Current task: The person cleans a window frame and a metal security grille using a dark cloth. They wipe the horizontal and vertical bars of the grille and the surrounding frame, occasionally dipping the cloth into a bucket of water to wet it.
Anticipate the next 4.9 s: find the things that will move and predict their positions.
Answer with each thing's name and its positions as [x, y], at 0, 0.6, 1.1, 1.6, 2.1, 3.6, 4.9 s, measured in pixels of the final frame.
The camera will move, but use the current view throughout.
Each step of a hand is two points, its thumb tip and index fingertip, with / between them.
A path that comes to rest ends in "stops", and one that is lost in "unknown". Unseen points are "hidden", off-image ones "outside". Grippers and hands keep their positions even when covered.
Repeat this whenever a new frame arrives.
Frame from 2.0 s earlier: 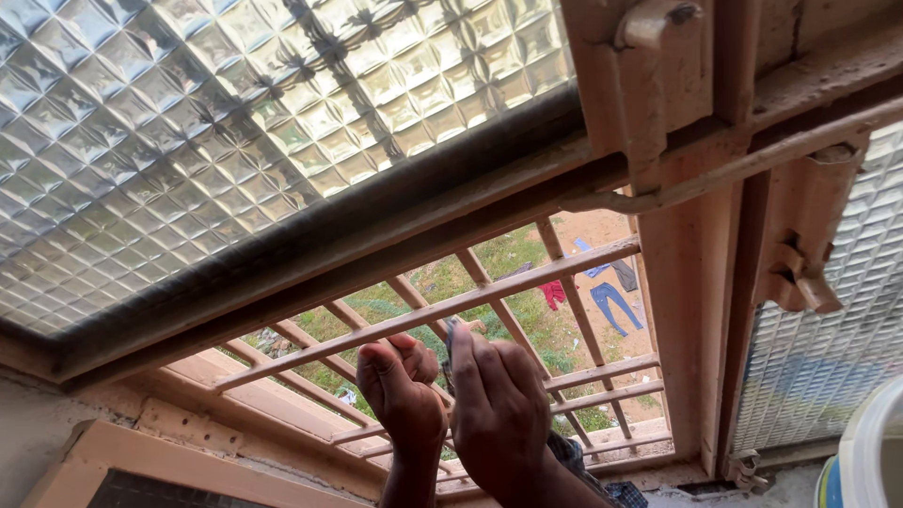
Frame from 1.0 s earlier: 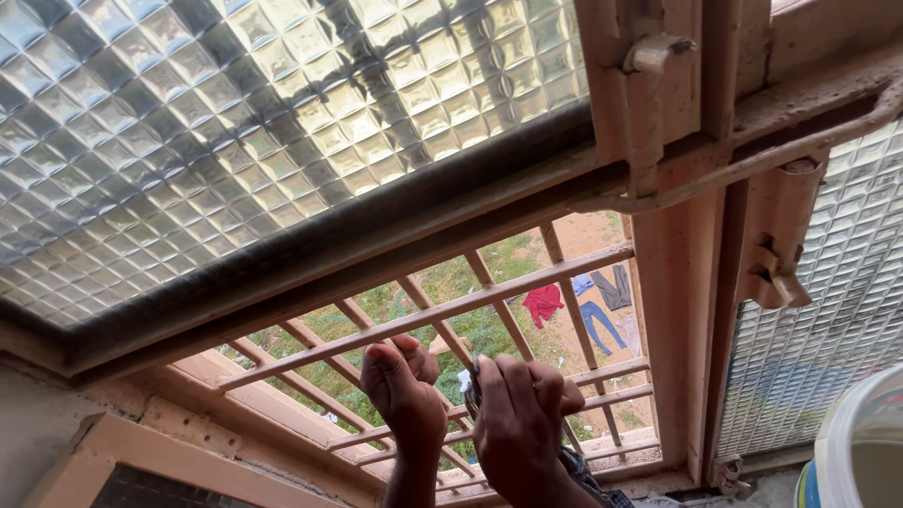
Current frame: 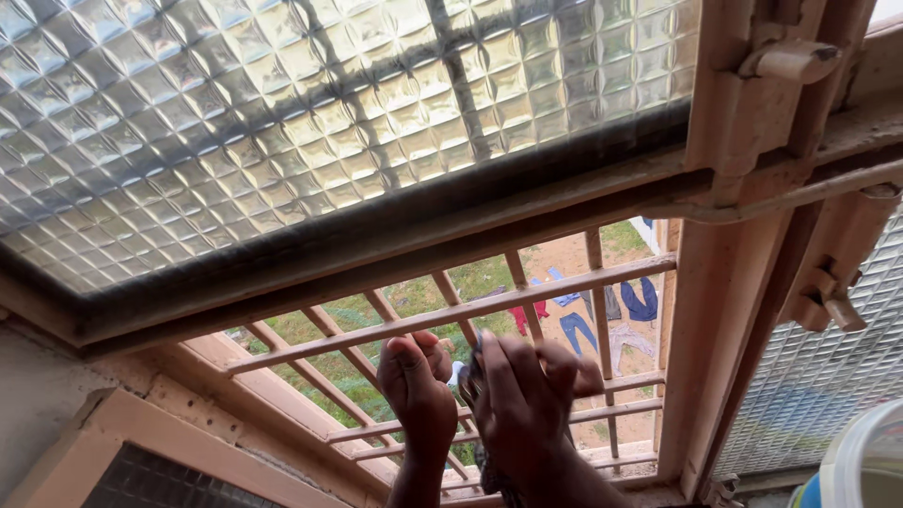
dark checkered cloth: [471, 395] [471, 443] [532, 500] [478, 475] [469, 358] [514, 389] [424, 444]
left hand: [393, 337]/[431, 342] [398, 338]/[436, 345] [425, 407]/[387, 373] [457, 443]/[476, 449] [491, 391]/[486, 362] [487, 360]/[484, 361] [391, 417]/[379, 399]
right hand: [487, 362]/[488, 342] [482, 347]/[482, 328] [564, 425]/[564, 410] [564, 419]/[575, 391] [573, 392]/[590, 362] stops

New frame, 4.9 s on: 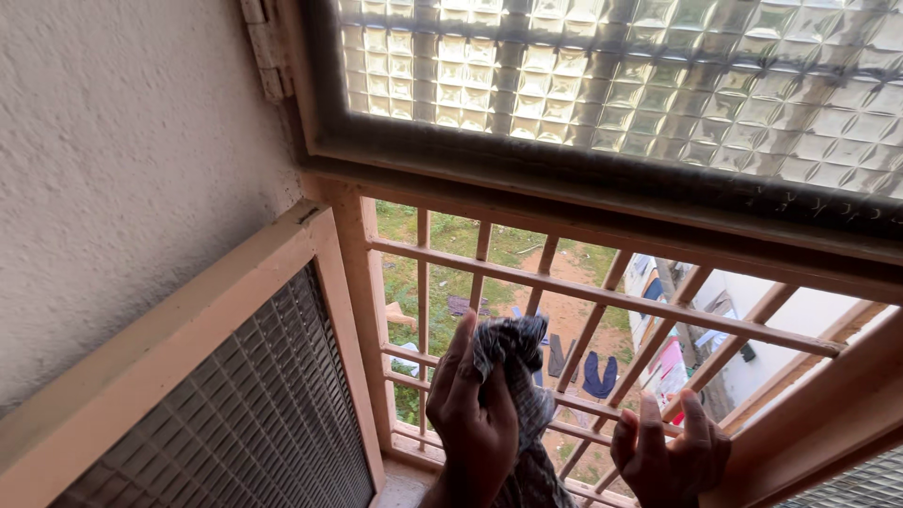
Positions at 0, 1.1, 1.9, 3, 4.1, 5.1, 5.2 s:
dark checkered cloth: [522, 388] [515, 398] [507, 426] [455, 405] [415, 391] [462, 396] [461, 361]
left hand: [498, 353]/[491, 332] [510, 349]/[510, 352] [502, 438]/[502, 432] [448, 428]/[432, 388] [425, 452]/[410, 414] [441, 361]/[437, 342] [423, 345]/[416, 328]
right hand: [626, 411]/[652, 393] [623, 413]/[650, 400] [534, 490]/[577, 447] [473, 319]/[477, 303] [427, 308]/[433, 299] [472, 398]/[458, 361] [502, 387]/[501, 346]

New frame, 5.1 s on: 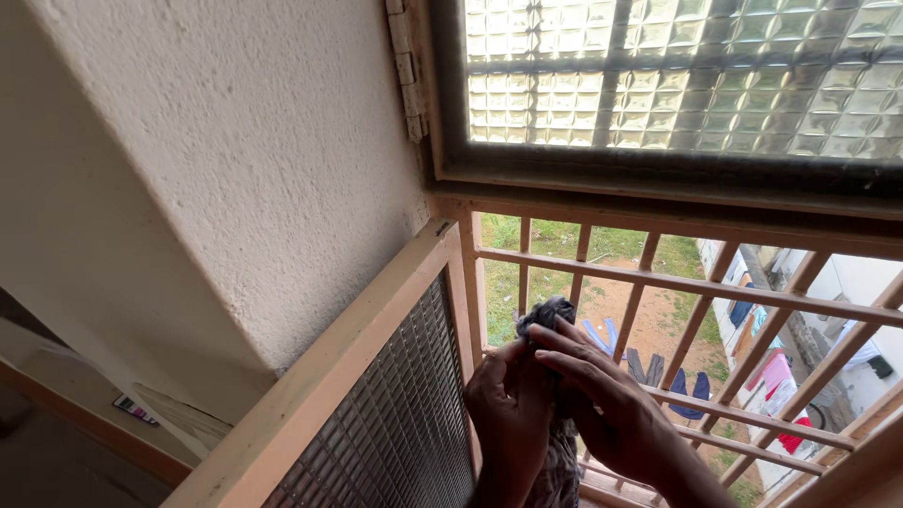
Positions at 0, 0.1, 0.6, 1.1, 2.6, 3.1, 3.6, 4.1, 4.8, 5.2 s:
dark checkered cloth: [556, 388] [555, 354] [526, 311] [531, 390] [533, 386] [550, 434] [608, 490] outside outside outside
left hand: [533, 358]/[527, 341] [520, 342]/[512, 327] [520, 314]/[509, 303] [513, 382]/[503, 376] [513, 343]/[499, 336] [536, 429]/[534, 413] [612, 501]/[593, 452] [658, 490]/[642, 471] [650, 308]/[621, 284] [629, 295]/[628, 322]
right hand: [566, 390]/[551, 356] [595, 377]/[592, 339] [629, 375]/[650, 363] [625, 378]/[645, 372] [699, 400]/[729, 398] [701, 400]/[730, 391] outside/[644, 460] outside [725, 464]/[767, 453] [703, 412]/[723, 420]

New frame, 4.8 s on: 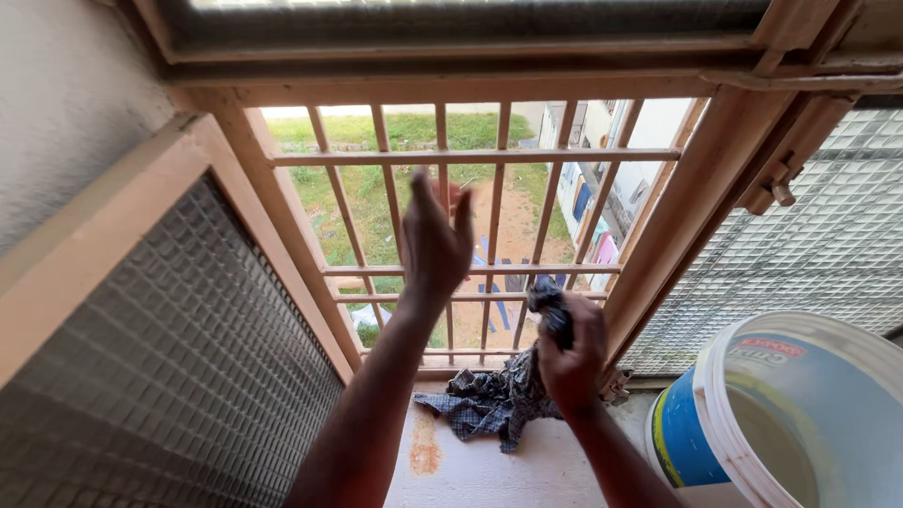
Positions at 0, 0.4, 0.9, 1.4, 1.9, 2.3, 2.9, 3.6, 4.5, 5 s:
dark checkered cloth: [511, 388] [496, 377] [495, 368] [493, 375] [496, 376] [495, 374] [478, 376] [523, 361] [498, 381] [485, 384]
left hand: [466, 190]/[443, 175] [447, 182]/[455, 211] [446, 184]/[453, 209] [444, 183]/[452, 207] [445, 183]/[451, 206] [444, 182]/[450, 204] [446, 183]/[450, 205] [444, 182]/[448, 208] stops
right hand: [548, 314]/[574, 295] [529, 278]/[544, 279] [535, 275]/[546, 286] [525, 284]/[537, 296] [527, 284]/[538, 298] [524, 292]/[536, 298] [509, 305]/[520, 306] [570, 283]/[582, 289] [524, 313]/[531, 304] [498, 313]/[498, 305]

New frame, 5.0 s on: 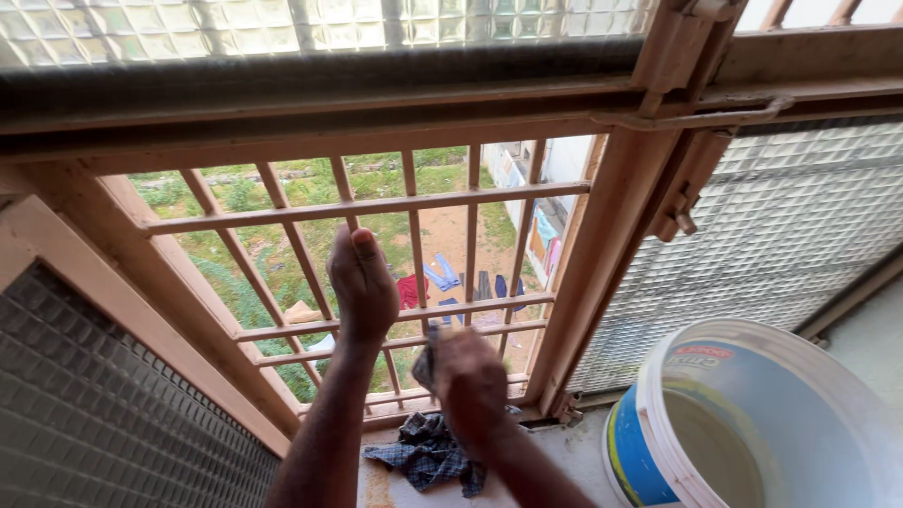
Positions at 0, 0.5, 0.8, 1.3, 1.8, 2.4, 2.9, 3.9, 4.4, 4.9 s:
dark checkered cloth: [430, 430] [423, 435] [425, 422] [421, 417] [417, 400] [417, 419] [420, 421] [444, 428] [435, 433] [426, 465]
left hand: [360, 233]/[373, 256] [361, 235]/[374, 259] [355, 237]/[373, 261] [359, 237]/[373, 258] [359, 236]/[372, 258] [358, 239]/[372, 260] [360, 235]/[371, 258] [359, 236]/[370, 258] [365, 233]/[374, 252] [377, 389]/[372, 389]
right hand: [439, 351]/[437, 343] [421, 349]/[425, 351] [432, 334]/[442, 331] [419, 331]/[432, 341] [421, 324]/[434, 336] [419, 331]/[439, 343] [427, 352]/[433, 341] [471, 342]/[475, 334] [443, 349]/[441, 349] [430, 396]/[428, 366]

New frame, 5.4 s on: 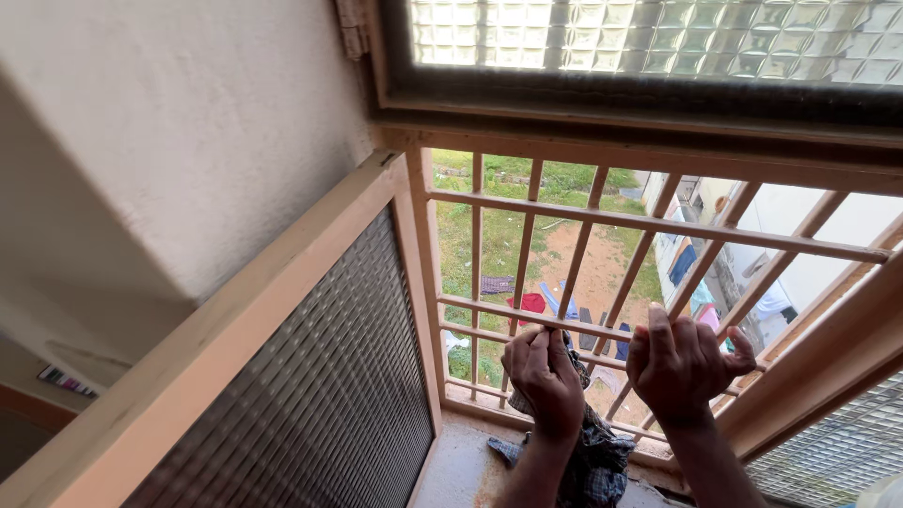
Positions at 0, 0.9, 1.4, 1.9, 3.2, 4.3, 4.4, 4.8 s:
dark checkered cloth: [593, 444] [591, 426] [595, 422] [594, 439] [576, 436] [560, 423] [562, 424] [553, 418]
left hand: [557, 331]/[553, 328] [555, 335]/[551, 334] [559, 348]/[554, 342] [556, 349]/[549, 350] [509, 357]/[509, 347] [485, 329]/[482, 333] [487, 323]/[483, 329] [479, 333]/[472, 327]

